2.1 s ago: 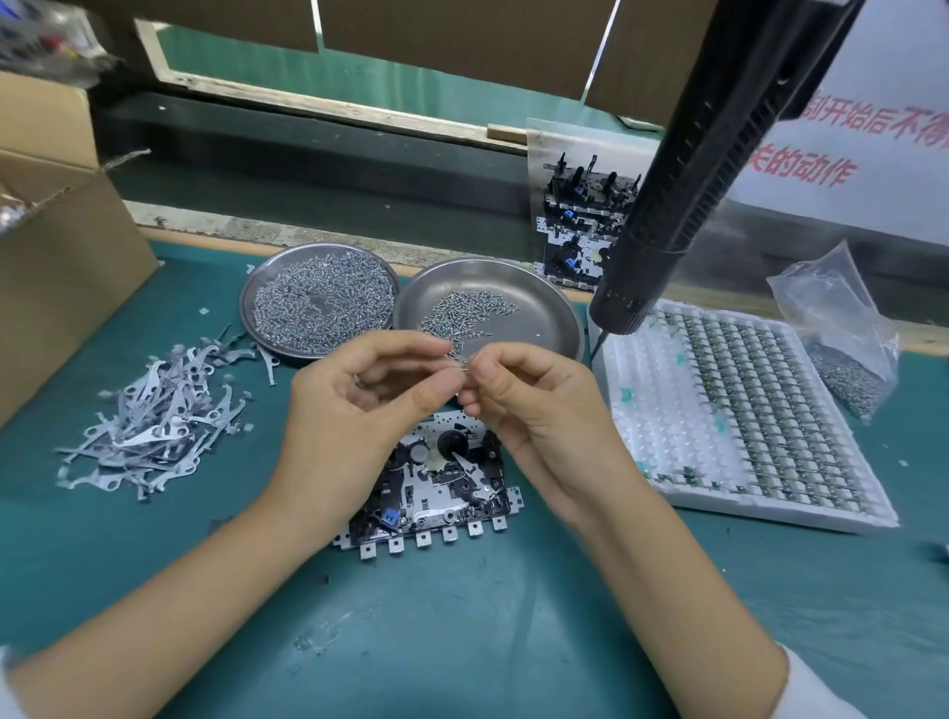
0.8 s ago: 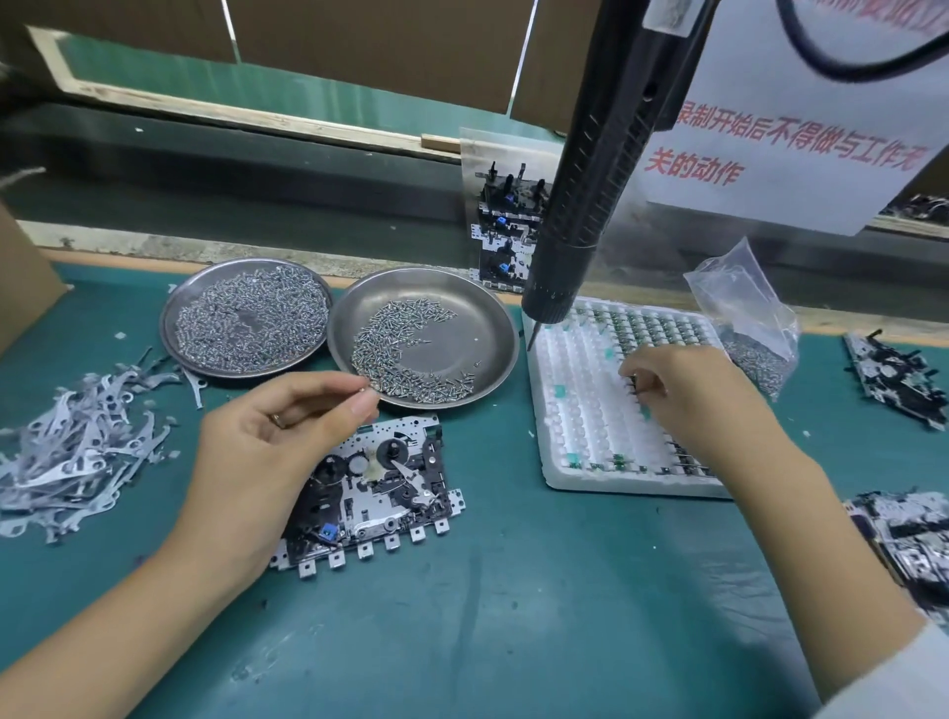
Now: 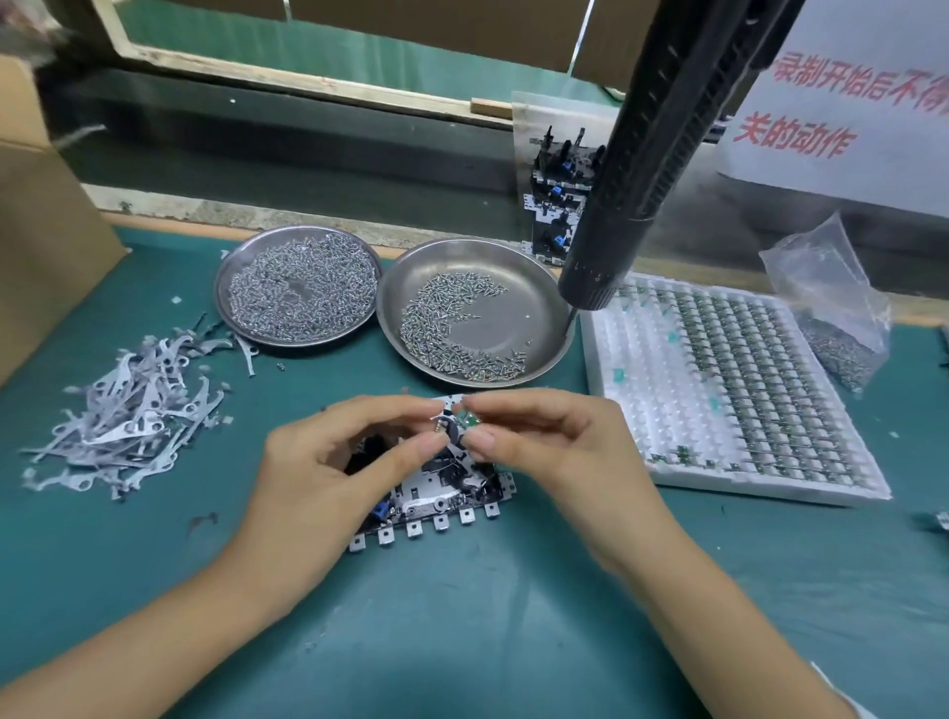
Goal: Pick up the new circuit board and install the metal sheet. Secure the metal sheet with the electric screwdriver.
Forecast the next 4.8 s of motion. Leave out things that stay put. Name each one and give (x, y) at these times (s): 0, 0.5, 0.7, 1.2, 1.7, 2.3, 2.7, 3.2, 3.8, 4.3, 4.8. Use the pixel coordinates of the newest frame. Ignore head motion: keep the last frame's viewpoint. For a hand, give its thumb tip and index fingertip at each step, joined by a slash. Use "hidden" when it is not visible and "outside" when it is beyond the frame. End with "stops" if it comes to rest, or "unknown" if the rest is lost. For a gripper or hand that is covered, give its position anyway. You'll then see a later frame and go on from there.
black electric screwdriver: (682, 92) (682, 92) (682, 92) (682, 92) (682, 92) (682, 92) (682, 92) (682, 31) (557, 235) (539, 250) (552, 249)
small green and metal component: (457, 424) (453, 433) (454, 437) (422, 481) (413, 505) (411, 506) (417, 504) (418, 498) hidden hidden hidden
left hand: (441, 445)/(449, 401) (455, 452)/(457, 417) (454, 453)/(460, 416) (419, 480)/(419, 426) (384, 451)/(415, 441) (426, 523)/(428, 460) (427, 517)/(426, 486) (432, 519)/(435, 486) (423, 513)/(422, 484) stops
right hand: (469, 443)/(461, 400) (461, 445)/(451, 416) (456, 443)/(447, 409) (434, 488)/(421, 469) (422, 501)/(414, 492) (428, 504)/(414, 489) (558, 367)/(569, 314) (548, 125)/(615, 59) (431, 309)/(461, 285) (417, 315)/(436, 295) (415, 328)/(442, 316)

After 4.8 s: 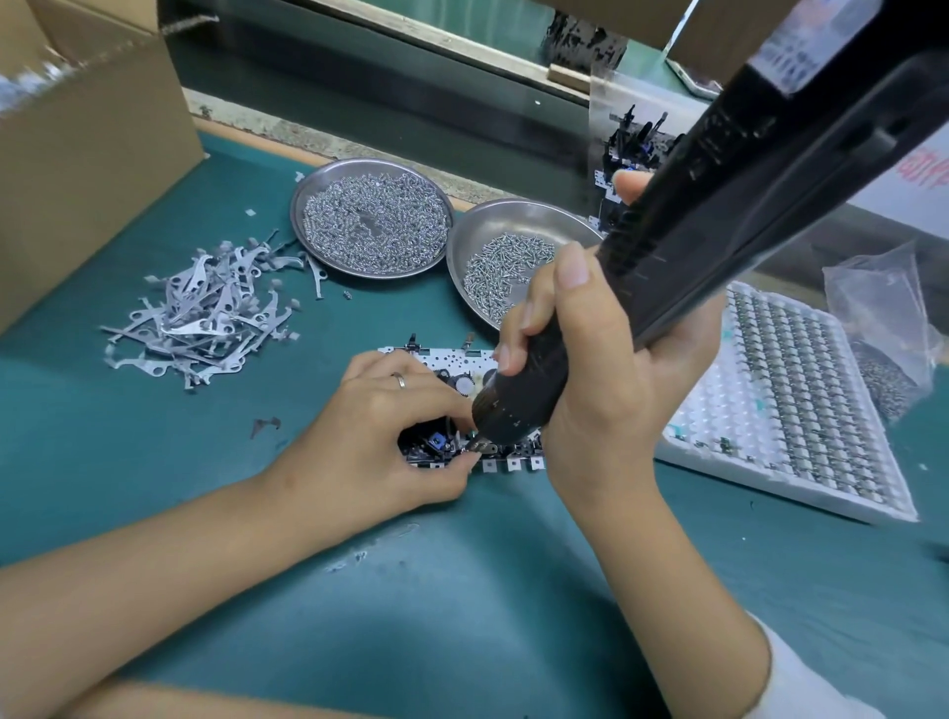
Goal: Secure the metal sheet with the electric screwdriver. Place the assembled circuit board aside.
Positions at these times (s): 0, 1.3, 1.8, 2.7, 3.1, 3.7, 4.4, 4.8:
black and silver mechanism board: (463, 406) (463, 406) (475, 468) outside outside outside hidden hidden
black and silver mechanism board: (611, 205) (611, 205) (611, 205) (611, 205) (624, 224) (637, 165) (470, 430) (476, 402)
black electric screwdriver: (727, 193) (929, 17) stops
left hand: (476, 457)/(476, 427) (470, 396)/(477, 362) (379, 302)/(401, 282) (558, 244)/(577, 232) (537, 246)/(535, 226) (595, 164)/(623, 141) (432, 489)/(412, 432) (299, 300)/(304, 295)
right hand: (555, 256)/(573, 253) (568, 364)/(604, 331) (425, 504)/(474, 401) (803, 482)/(807, 463) (557, 364)/(554, 320) (584, 356)/(632, 289) (470, 477)/(467, 422) (483, 455)/(477, 393)

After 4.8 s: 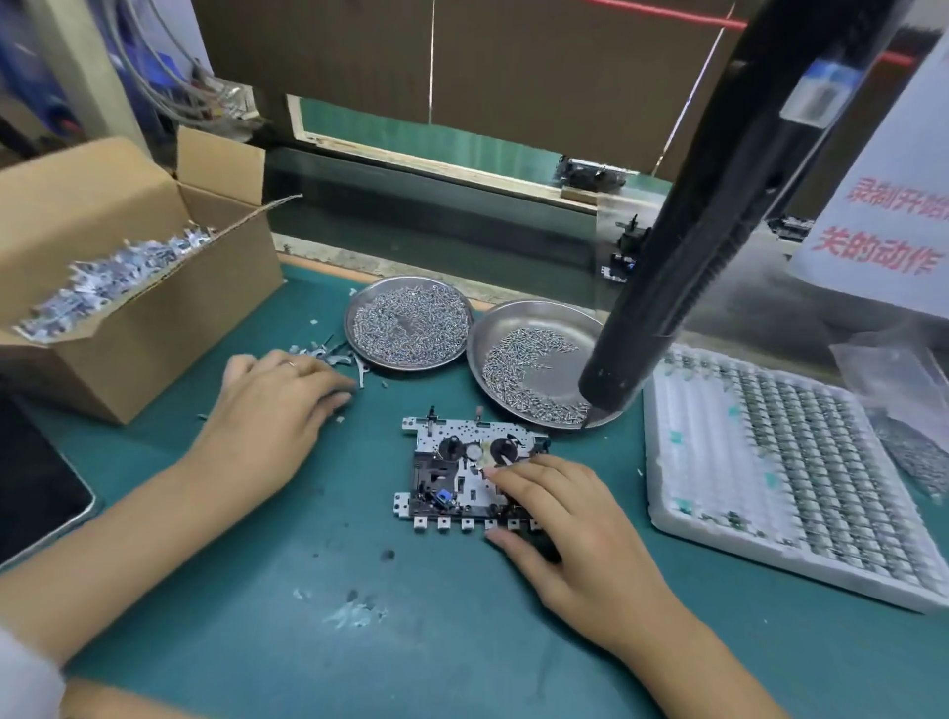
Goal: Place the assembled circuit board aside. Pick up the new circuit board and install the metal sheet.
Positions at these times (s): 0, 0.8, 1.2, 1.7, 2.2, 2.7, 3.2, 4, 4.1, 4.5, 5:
thin gray metal lever sheet: hidden (403, 409) (499, 447) (492, 495) (477, 500) (475, 503) (474, 502) (479, 500) stops
left hand: (345, 390)/(349, 386) (397, 378)/(405, 349) (495, 426)/(505, 395) (483, 489)/(488, 460) (472, 488)/(482, 465) (471, 492)/(482, 458) (466, 496)/(497, 457) (476, 497)/(494, 452) (477, 499)/(490, 452) (472, 436)/(481, 410) (421, 340)/(427, 333)
right hand: (493, 524)/(488, 467) (510, 473)/(497, 440) (505, 460)/(505, 440) (508, 482)/(490, 468) (496, 495)/(483, 481) (497, 501)/(488, 491) (521, 513)/(486, 486) (516, 479)/(504, 471) (507, 491)/(501, 483) (542, 454)/(530, 442) (562, 401)/(555, 402)

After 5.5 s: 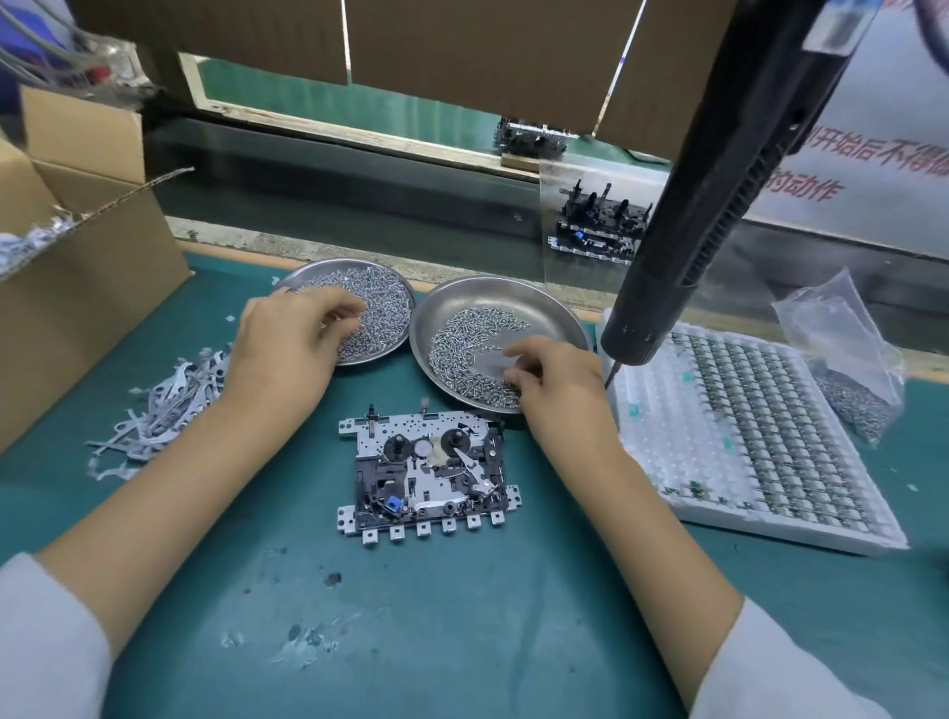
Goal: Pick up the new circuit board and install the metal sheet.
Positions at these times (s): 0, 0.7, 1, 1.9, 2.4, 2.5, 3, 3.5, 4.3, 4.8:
small green and metal component: hidden hidden hidden hidden hidden (704, 398) (522, 435) (491, 414) (478, 430) (428, 500)
tiny screw with spring: (509, 366) (512, 358) (463, 382) (451, 359) (445, 362) (450, 369) (475, 394) (482, 412) hidden hidden
left hand: (348, 312)/(359, 301) (447, 384)/(442, 353) (465, 392)/(451, 353) (443, 371)/(455, 340) (445, 378)/(453, 347) (450, 383)/(453, 356) (472, 410)/(483, 380) (490, 420)/(492, 396) (496, 435)/(486, 384) (394, 423)/(407, 411)
right hand: (523, 368)/(503, 345) (504, 370)/(513, 338) (476, 386)/(474, 353) (556, 398)/(540, 397) (745, 408)/(695, 384) (744, 403)/(698, 389) (524, 451)/(518, 432) (497, 435)/(490, 399) (485, 443)/(476, 421) (435, 500)/(426, 486)

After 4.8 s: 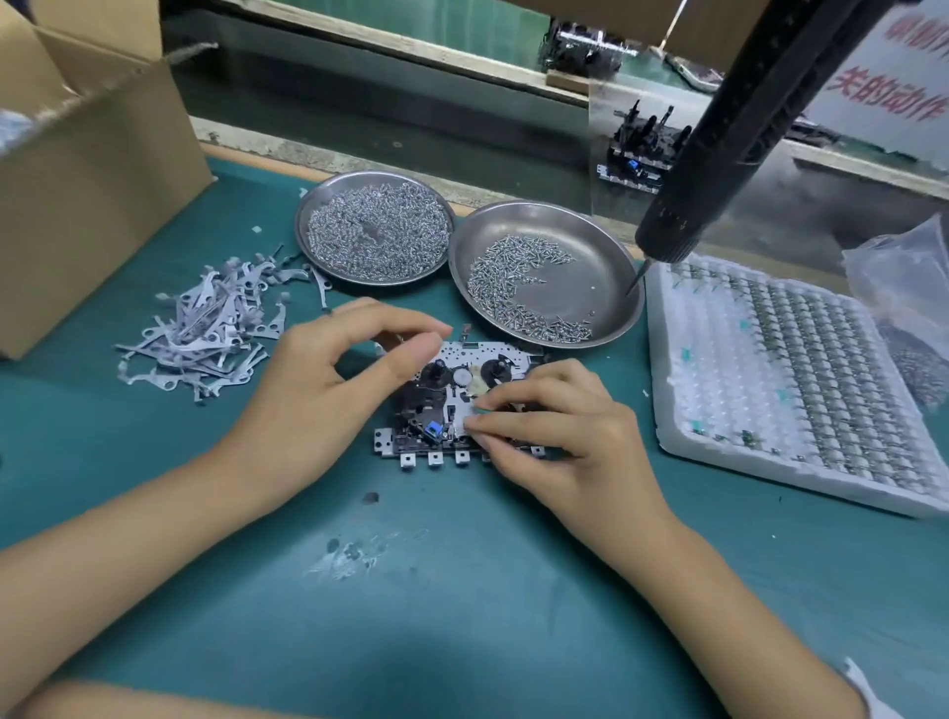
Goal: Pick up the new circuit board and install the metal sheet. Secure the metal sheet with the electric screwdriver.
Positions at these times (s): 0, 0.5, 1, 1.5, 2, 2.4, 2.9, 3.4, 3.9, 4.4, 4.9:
black electric screwdriver: (771, 77) (771, 77) (771, 77) (771, 77) (751, 90) (680, 153) (679, 162) (668, 171) (738, 173) (692, 166) (796, 73)
left hand: (442, 342)/(455, 331) (472, 401)/(483, 376) (484, 450)/(487, 392) (479, 449)/(487, 413) (479, 443)/(485, 413) (480, 441)/(481, 415) (477, 443)/(475, 417) (478, 441)/(475, 417) (474, 441)/(479, 415) (478, 444)/(480, 411) (482, 404)/(484, 384)
right hand: (476, 429)/(467, 414) (473, 437)/(461, 423) (484, 436)/(466, 418) (830, 97)/(934, 68) (647, 74)/(704, 61) (552, 176)/(591, 177) (539, 194)/(573, 192) (526, 203)/(583, 199) (590, 169)/(650, 168) (554, 192)/(618, 180) (535, 375)/(516, 360)

